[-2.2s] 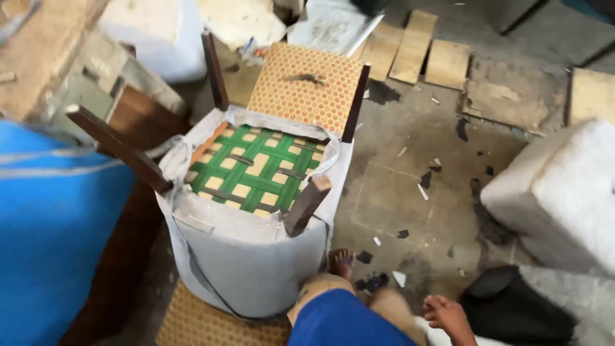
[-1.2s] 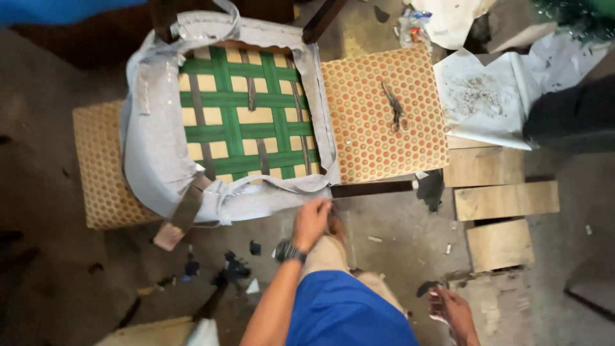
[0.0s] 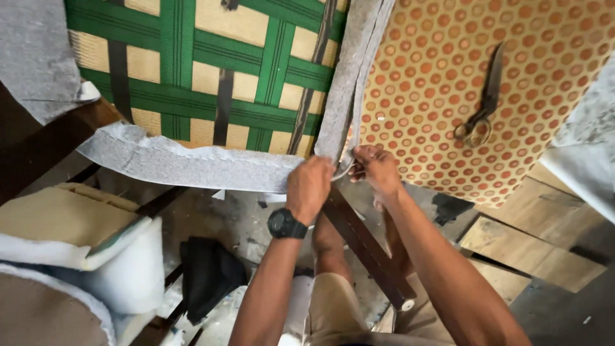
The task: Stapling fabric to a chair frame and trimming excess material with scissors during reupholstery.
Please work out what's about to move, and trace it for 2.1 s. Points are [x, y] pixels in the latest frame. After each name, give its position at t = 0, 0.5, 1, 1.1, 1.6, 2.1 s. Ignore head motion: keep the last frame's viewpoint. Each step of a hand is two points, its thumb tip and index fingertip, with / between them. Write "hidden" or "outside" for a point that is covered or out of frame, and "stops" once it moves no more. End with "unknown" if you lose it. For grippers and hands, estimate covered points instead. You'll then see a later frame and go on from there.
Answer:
long grey fabric piping strip: [344, 169] [340, 163] [340, 156] [341, 155] [328, 151] [322, 155]
left hand: [334, 167]/[331, 167] [345, 138]/[338, 134] [346, 148]/[340, 146] [347, 151]/[341, 149] [345, 153]/[341, 150] [347, 151]/[349, 149]
right hand: [355, 149]/[355, 156] [341, 151]/[341, 165] [342, 154]/[337, 160] [344, 155]/[338, 162] [337, 159]/[342, 172] [337, 156]/[341, 168]

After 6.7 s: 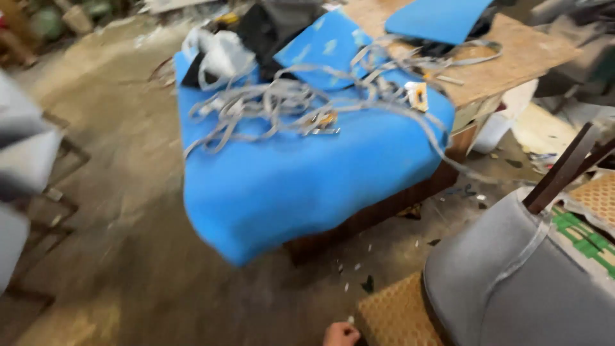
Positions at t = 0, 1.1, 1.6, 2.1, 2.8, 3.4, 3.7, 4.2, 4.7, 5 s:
chrome staple gun with yellow grip: [417, 95] [417, 93] [441, 193] outside outside outside outside outside outside outside
long grey fabric piping strip: [519, 259] [519, 259] [519, 259] [519, 259] [519, 259] [519, 259] [519, 259] [519, 259] outside outside
left hand: [357, 329]/[359, 334] [415, 116]/[405, 98] unknown

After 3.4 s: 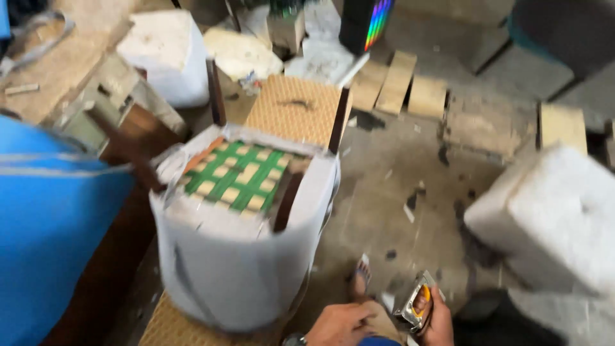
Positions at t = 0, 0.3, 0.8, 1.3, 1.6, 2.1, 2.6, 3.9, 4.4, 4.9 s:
chrome staple gun with yellow grip: [418, 303] [449, 200] [430, 104] [324, 113] [290, 116] [291, 110] [291, 110] [291, 110] [291, 110] [288, 114]
long grey fabric piping strip: [325, 221] [325, 221] [325, 221] [309, 137] [315, 140] [314, 140] [312, 143] stops
left hand: [372, 327]/[371, 315] [391, 230]/[392, 234] [352, 129]/[361, 134] [316, 142]/[316, 141] [308, 145]/[307, 146] [299, 137]/[297, 138] [302, 140]/[298, 141] stops
right hand: [432, 282]/[424, 292] [453, 188]/[450, 198] [425, 88]/[423, 106] [333, 113]/[338, 111] [296, 121]/[292, 118] [311, 144]/[313, 145] [312, 146]/[315, 149] [310, 142]/[312, 144] [305, 143]/[306, 144] [292, 127]/[289, 119]

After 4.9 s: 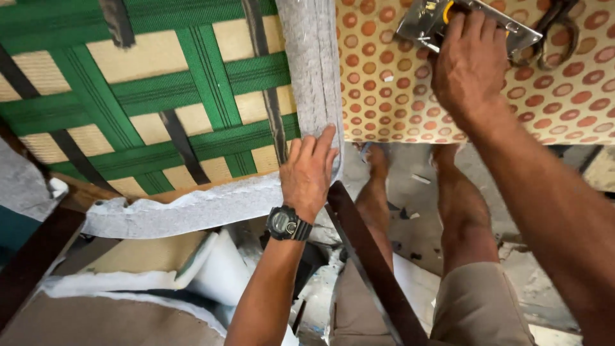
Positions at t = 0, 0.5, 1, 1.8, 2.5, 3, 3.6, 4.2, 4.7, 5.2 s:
chrome staple gun with yellow grip: [459, 27] [429, 84] [363, 145] [363, 146] [361, 126] [363, 122] [352, 113] [354, 102] [365, 99] [362, 78]
left hand: [337, 148]/[331, 127] [334, 148]/[329, 126] [328, 147]/[324, 127] [323, 147]/[323, 127] [333, 150]/[321, 117] [332, 148]/[319, 115] [333, 151]/[318, 124] stops
right hand: [426, 48]/[457, 23] [428, 93]/[453, 106] [391, 156]/[392, 128] [387, 164]/[395, 137] [376, 138]/[389, 125] [381, 134]/[388, 117] [357, 125]/[380, 108] [380, 102]/[384, 95] [366, 117]/[380, 91] [377, 83]/[382, 73]

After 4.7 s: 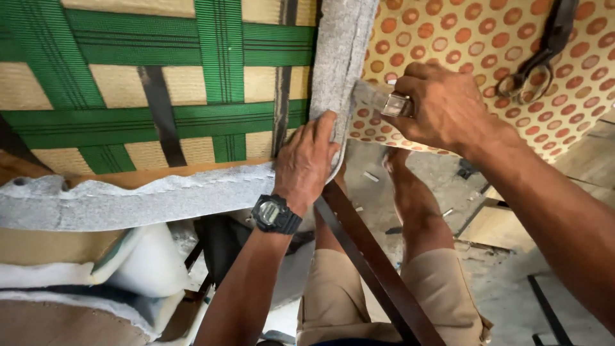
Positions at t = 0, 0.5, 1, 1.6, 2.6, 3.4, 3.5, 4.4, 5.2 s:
chrome staple gun with yellow grip: [384, 101] [391, 79] [380, 73] [481, 21] [484, 65] stops
long grey fabric piping strip: [339, 161] [339, 162] [338, 164] [325, 189] [275, 224] [314, 269] [328, 297] [407, 287] [378, 202]
left hand: [337, 147]/[334, 115] [337, 147]/[332, 117] [338, 148]/[333, 117] [308, 191]/[306, 178] [318, 220]/[310, 221] [320, 281]/[300, 273] [322, 307]/[317, 311] [504, 293]/[497, 279] [390, 243]/[389, 244]
right hand: [382, 120]/[396, 95] [406, 87]/[408, 77] [398, 91]/[399, 75] [468, 62]/[487, 38] [406, 122]/[413, 120] [415, 115]/[414, 101] [414, 113]/[412, 100] [445, 215]/[435, 189] [365, 172]/[350, 168]

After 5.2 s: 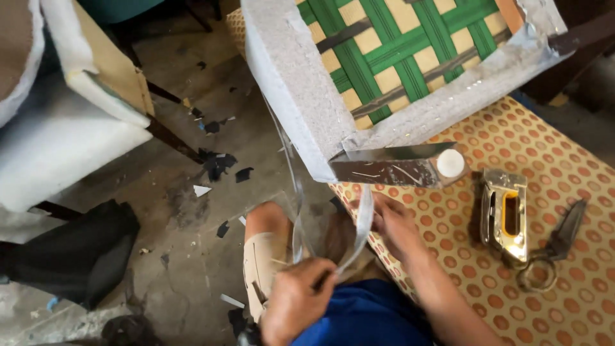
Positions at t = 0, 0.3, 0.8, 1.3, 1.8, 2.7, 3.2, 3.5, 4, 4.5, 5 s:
large metal tailor's scissors: [554, 250] [554, 250] [554, 250] [558, 245] [563, 249] [485, 244] [429, 220] [413, 214] [410, 207] [407, 206] [404, 209]
long grey fabric piping strip: [363, 226] [346, 207] [343, 209] [324, 183] [320, 172] [321, 173] [379, 166] [385, 155] [388, 154] [387, 158] [384, 160]
left hand: [335, 276]/[335, 274] [342, 235]/[338, 224] [348, 209]/[343, 194] [347, 194]/[350, 205] [345, 201]/[348, 208] [357, 200]/[341, 205] [372, 182]/[372, 196] [374, 174]/[371, 185] [388, 174]/[384, 161] [381, 178]/[379, 164] [383, 191]/[383, 175]
right hand: [375, 197]/[361, 194] [368, 191]/[360, 194] [477, 255]/[471, 249] [510, 259]/[532, 276] [534, 276]/[552, 279] [497, 286]/[507, 296] [453, 241]/[465, 246] [439, 238]/[450, 239] [435, 230]/[448, 234] stops

